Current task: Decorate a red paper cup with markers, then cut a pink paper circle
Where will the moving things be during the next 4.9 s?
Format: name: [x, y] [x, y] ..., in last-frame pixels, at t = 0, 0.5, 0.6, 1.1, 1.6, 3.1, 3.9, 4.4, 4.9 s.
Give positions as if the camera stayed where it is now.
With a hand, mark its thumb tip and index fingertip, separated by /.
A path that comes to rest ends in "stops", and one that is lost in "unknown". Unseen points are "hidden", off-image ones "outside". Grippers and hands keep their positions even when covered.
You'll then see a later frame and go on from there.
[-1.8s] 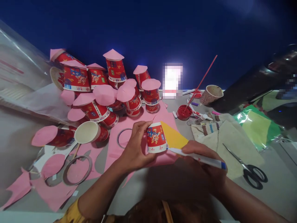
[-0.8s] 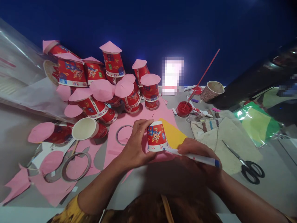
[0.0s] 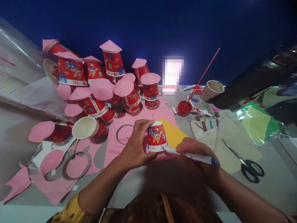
white marker with blue end: [191, 156] [190, 157] [190, 156] [192, 155] [192, 154] [191, 155] [187, 162] stops
left hand: [156, 150]/[156, 122] [159, 151]/[158, 123] [159, 151]/[158, 123] [158, 152]/[157, 123] [159, 152]/[158, 123] [157, 151]/[158, 124] [163, 153]/[159, 125] [166, 157]/[159, 125] [162, 154]/[160, 125]
right hand: [179, 155]/[178, 155] [178, 156]/[177, 156] [177, 156]/[177, 157] [180, 153]/[178, 153] [180, 154]/[178, 154] [179, 155]/[179, 156] [175, 162]/[174, 162] [176, 159]/[174, 160] [174, 162]/[174, 162]

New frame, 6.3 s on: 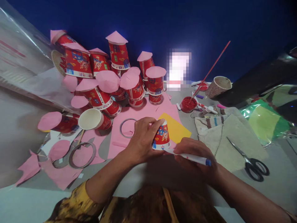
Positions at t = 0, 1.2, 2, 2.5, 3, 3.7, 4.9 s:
red patterned paper cup: [161, 135] [162, 135] [162, 135] [162, 136] [165, 140] [169, 133] [156, 121]
white marker with blue end: [188, 156] [190, 155] [189, 155] [199, 149] [180, 131] [183, 126] [212, 145]
left hand: [164, 146]/[164, 120] [165, 148]/[164, 120] [165, 146]/[165, 120] [166, 148]/[164, 120] [171, 158]/[167, 121] [159, 147]/[165, 117] [157, 135]/[148, 109]
right hand: [176, 156]/[175, 156] [179, 154]/[178, 155] [177, 155]/[176, 155] [185, 147]/[181, 146] [170, 154]/[172, 124] [175, 153]/[178, 119] [198, 142]/[197, 141]

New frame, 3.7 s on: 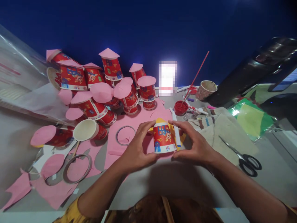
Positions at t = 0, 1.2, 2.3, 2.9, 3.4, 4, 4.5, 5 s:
red patterned paper cup: [164, 138] [151, 127] [157, 134] [165, 139] [156, 132] [151, 127] [151, 126] [154, 130]
white marker with blue end: [176, 129] [202, 144] [181, 129] [182, 132] [184, 128] [173, 133] [172, 136] [191, 140]
left hand: [156, 152]/[158, 122] [152, 140]/[142, 116] [159, 152]/[151, 121] [161, 160]/[158, 124] [150, 143]/[149, 120] [151, 141]/[142, 115] [156, 136]/[142, 117] [147, 141]/[147, 118]
right hand: [170, 156]/[170, 123] [189, 143]/[188, 142] [170, 155]/[172, 124] [173, 162]/[173, 126] [177, 138]/[177, 125] [178, 140]/[166, 137] [175, 140]/[166, 140] [185, 139]/[181, 138]

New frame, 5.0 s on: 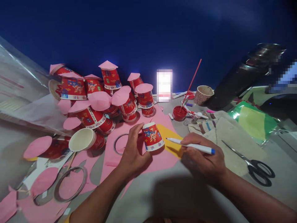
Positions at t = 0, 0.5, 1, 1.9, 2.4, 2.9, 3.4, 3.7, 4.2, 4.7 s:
white marker with blue end: [191, 146] [176, 143] [167, 139] [173, 144] stops
white paint marker with red stains: [196, 115] [196, 115] [196, 115] [194, 114] [192, 121] [192, 139] [195, 146] [196, 148] [194, 159] [190, 161]
left hand: [147, 149]/[145, 124] [144, 146]/[139, 123] [145, 146]/[140, 123] [151, 142]/[140, 123] [151, 145]/[140, 122] [152, 148]/[144, 125] [150, 153]/[149, 125] [150, 151]/[148, 124] [150, 152]/[149, 126] [148, 154]/[149, 127]
right hand: [185, 145]/[180, 144] [175, 146]/[168, 142] [172, 151]/[168, 148] [200, 116]/[197, 117] [199, 132]/[194, 120] [196, 127]/[193, 133] [188, 144]/[187, 144] [187, 149]/[188, 146] [185, 160]/[184, 158] [181, 160]/[180, 161]

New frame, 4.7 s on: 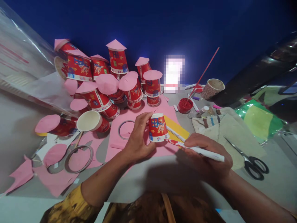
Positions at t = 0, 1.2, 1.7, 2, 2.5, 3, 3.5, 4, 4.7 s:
right hand: [184, 148]/[184, 149] [186, 148]/[183, 151] [185, 149]/[184, 151] [185, 149]/[183, 151] [188, 149]/[186, 152] [188, 152]/[186, 151] stops

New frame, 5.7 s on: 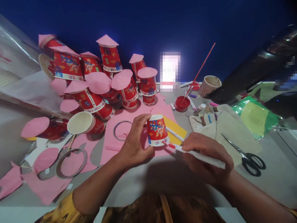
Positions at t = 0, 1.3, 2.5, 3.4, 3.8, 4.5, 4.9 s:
white paint marker with red stains: [195, 154] [192, 155] [196, 155] [188, 160] stops
right hand: [185, 151]/[182, 152] [187, 154]/[184, 158] [187, 154]/[184, 154] [182, 159]/[179, 161] stops

